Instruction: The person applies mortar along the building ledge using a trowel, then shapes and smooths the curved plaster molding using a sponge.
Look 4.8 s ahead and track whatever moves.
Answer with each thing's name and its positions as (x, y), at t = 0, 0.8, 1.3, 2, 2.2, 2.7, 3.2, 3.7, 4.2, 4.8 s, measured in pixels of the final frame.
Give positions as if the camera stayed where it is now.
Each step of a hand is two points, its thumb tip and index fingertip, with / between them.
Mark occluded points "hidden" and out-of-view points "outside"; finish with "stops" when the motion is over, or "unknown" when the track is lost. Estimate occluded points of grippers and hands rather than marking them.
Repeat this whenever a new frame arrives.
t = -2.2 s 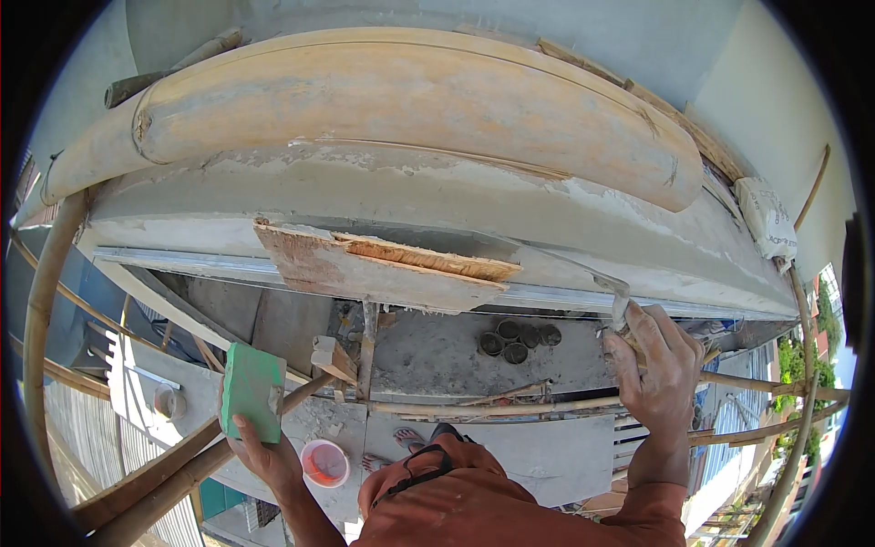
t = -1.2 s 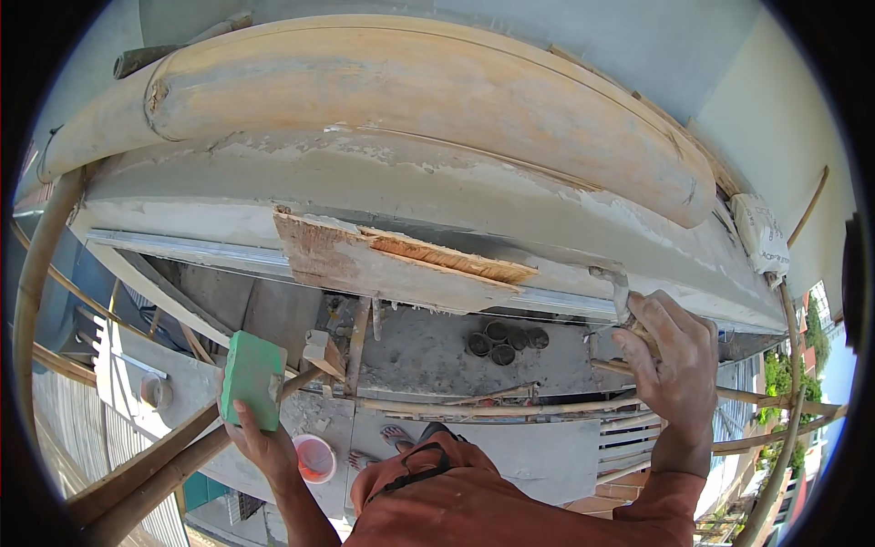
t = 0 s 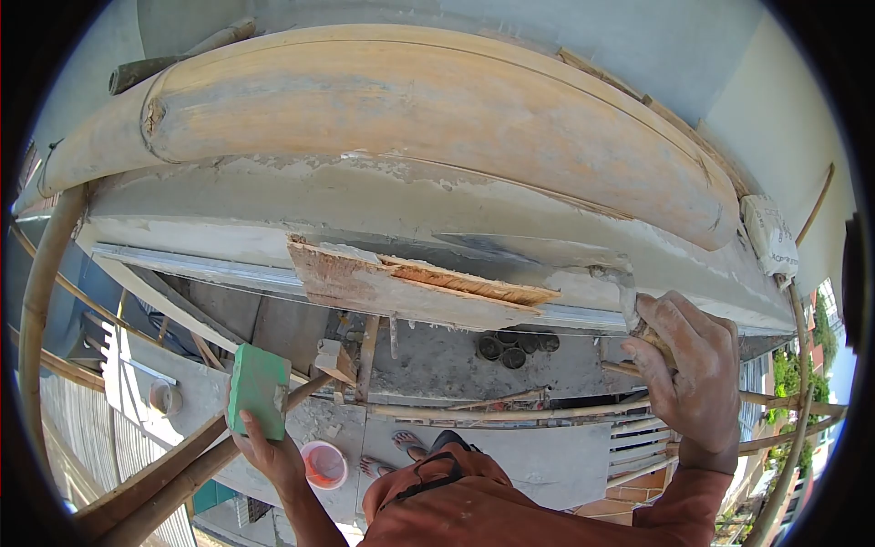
green rectangular sponge: (258, 391) (252, 388) (248, 386) (253, 383) (254, 382) (252, 383) (253, 380) stops
pointed steel trowel with wooden handle: (588, 263) (565, 263) (589, 246) (562, 259) (576, 240) (550, 260) (557, 269) (581, 279) (615, 295) (570, 293)
right hand: (631, 345)/(645, 304) (615, 345)/(626, 302) (632, 338)/(647, 291) (618, 345)/(629, 297) (621, 337)/(634, 289) (602, 349)/(616, 303) (612, 349)/(625, 303) (613, 351)/(625, 314) (624, 355)/(638, 330) (603, 359)/(616, 319)

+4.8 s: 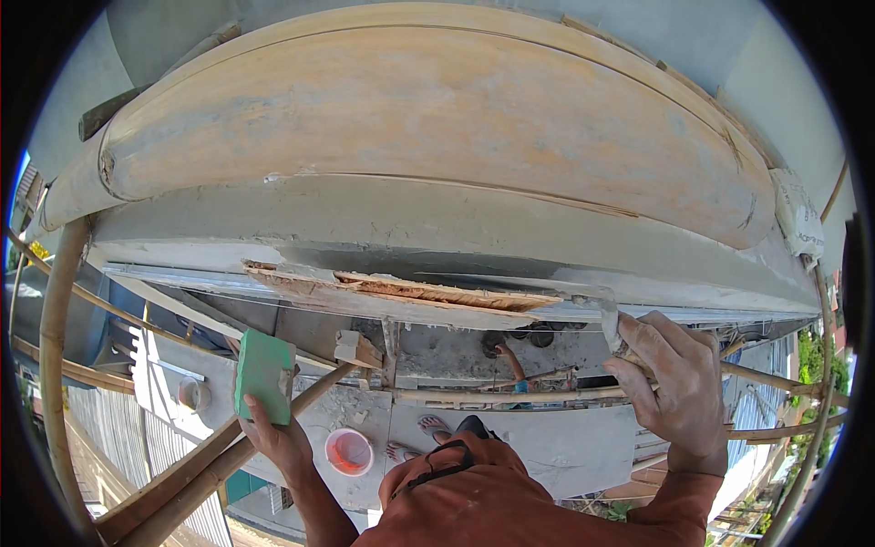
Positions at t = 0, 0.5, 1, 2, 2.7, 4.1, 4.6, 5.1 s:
green rectangular sponge: (265, 377) (257, 374) (262, 378) (264, 382) (268, 404) (251, 382) stops
pointed steel trowel with wooden handle: (576, 290) (621, 291) (555, 281) (653, 327) (423, 380) (550, 278) (543, 269) (533, 270)
left hand: (243, 401)/(247, 377) (232, 399)/(242, 376) (240, 402)/(241, 377) (242, 415)/(238, 373) (251, 456)/(237, 383) (229, 412)/(229, 382) (227, 411)/(227, 382) (229, 406)/(228, 375)
right hand: (612, 365)/(628, 321) (631, 362)/(647, 332) (593, 360)/(606, 316) (644, 402)/(653, 358) (482, 435)/(478, 401) (602, 369)/(623, 307) (589, 370)/(607, 306) (586, 365)/(601, 305)

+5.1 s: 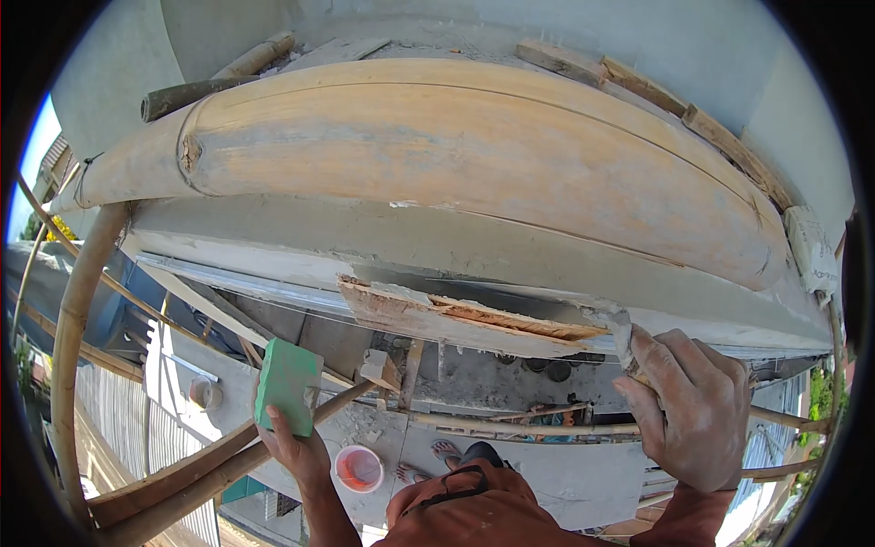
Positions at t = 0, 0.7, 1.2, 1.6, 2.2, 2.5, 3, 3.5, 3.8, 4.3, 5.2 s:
pointed steel trowel with wooden handle: (588, 304) (583, 290) (584, 289) (590, 292) (639, 303) (603, 297) (606, 286) (635, 299) (578, 281) (606, 297) (600, 301)
right hand: (627, 387)/(643, 336) (626, 380)/(642, 331) (627, 384)/(645, 341) (641, 374)/(659, 330) (672, 388)/(691, 344) (652, 374)/(667, 332) (656, 374)/(674, 326) (685, 381)/(701, 338) (635, 372)/(651, 319) (663, 379)/(682, 329) (651, 386)/(668, 334)

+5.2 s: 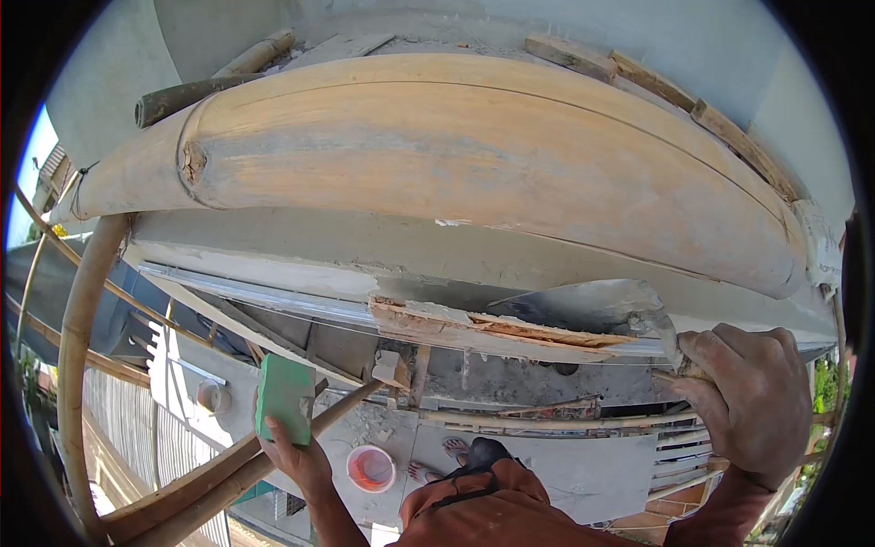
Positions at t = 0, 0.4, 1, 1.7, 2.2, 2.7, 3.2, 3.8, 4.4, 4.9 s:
pointed steel trowel with wooden handle: (629, 309) (590, 294) (608, 290) (636, 303) (643, 307) (607, 291) (691, 315) (669, 303) (676, 311) (691, 315)
right hand: (677, 393)/(695, 342) (646, 387)/(669, 331) (662, 393)/(681, 330) (681, 393)/(700, 342) (688, 390)/(705, 337) (662, 385)/(683, 329) (727, 387)/(747, 337) (710, 377)/(726, 332) (715, 377)/(730, 339) (729, 384)/(744, 340)

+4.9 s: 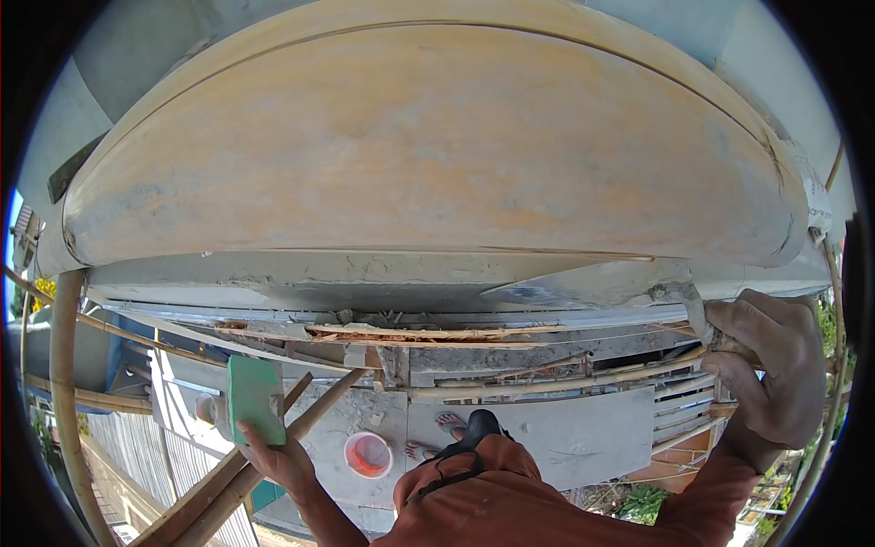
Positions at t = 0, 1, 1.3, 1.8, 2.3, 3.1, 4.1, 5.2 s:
green rectangular sponge: (257, 399) (261, 438) (258, 449) (242, 445) (238, 428) (241, 406) (196, 447) (202, 462)
pointed steel trowel with wooden handle: (649, 283) (387, 456) (384, 465) (482, 456) (622, 278) (497, 278) (413, 261) (407, 269)
left hand: (234, 428)/(233, 405) (250, 479)/(237, 427) (252, 490)/(234, 434) (229, 481)/(223, 443) (223, 456)/(222, 431) (224, 433)/(229, 410) (212, 466)/(184, 461) (216, 478)/(190, 474)
right hand: (705, 371)/(723, 312) (458, 468)/(451, 463) (450, 469)/(442, 472) (568, 494)/(546, 468) (649, 399)/(691, 315) (551, 415)/(610, 310) (462, 420)/(517, 330) (478, 450)/(518, 350)

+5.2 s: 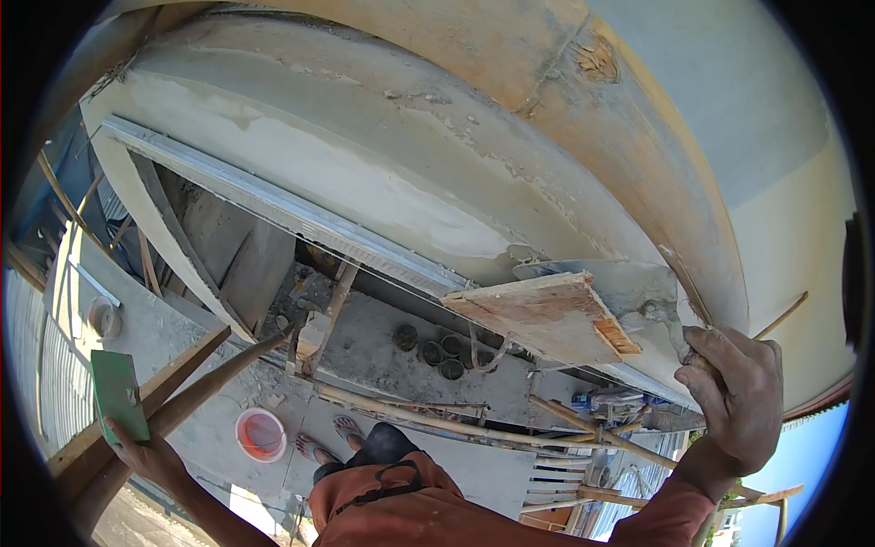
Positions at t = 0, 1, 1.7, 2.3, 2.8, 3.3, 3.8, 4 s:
green rectangular sponge: (119, 397) (128, 389) (132, 388) (139, 390) (144, 385) (143, 385) (155, 376) (173, 362)
pointed steel trowel with wooden handle: (643, 298) (623, 272) (619, 279) (626, 283) (608, 265) (618, 277) (645, 308) (689, 310)
left hand: (130, 423)/(101, 410) (138, 414)/(109, 401) (143, 412)/(114, 400) (138, 414)/(122, 401) (153, 410)/(125, 396) (153, 409)/(124, 395) (162, 402)/(130, 387) (176, 390)/(145, 373)
right hand: (677, 378)/(696, 339) (665, 358)/(687, 319) (666, 359)/(685, 325) (669, 361)/(681, 329) (652, 344)/(665, 315) (656, 360)/(672, 324) (675, 373)/(693, 340) (702, 393)/(722, 358)

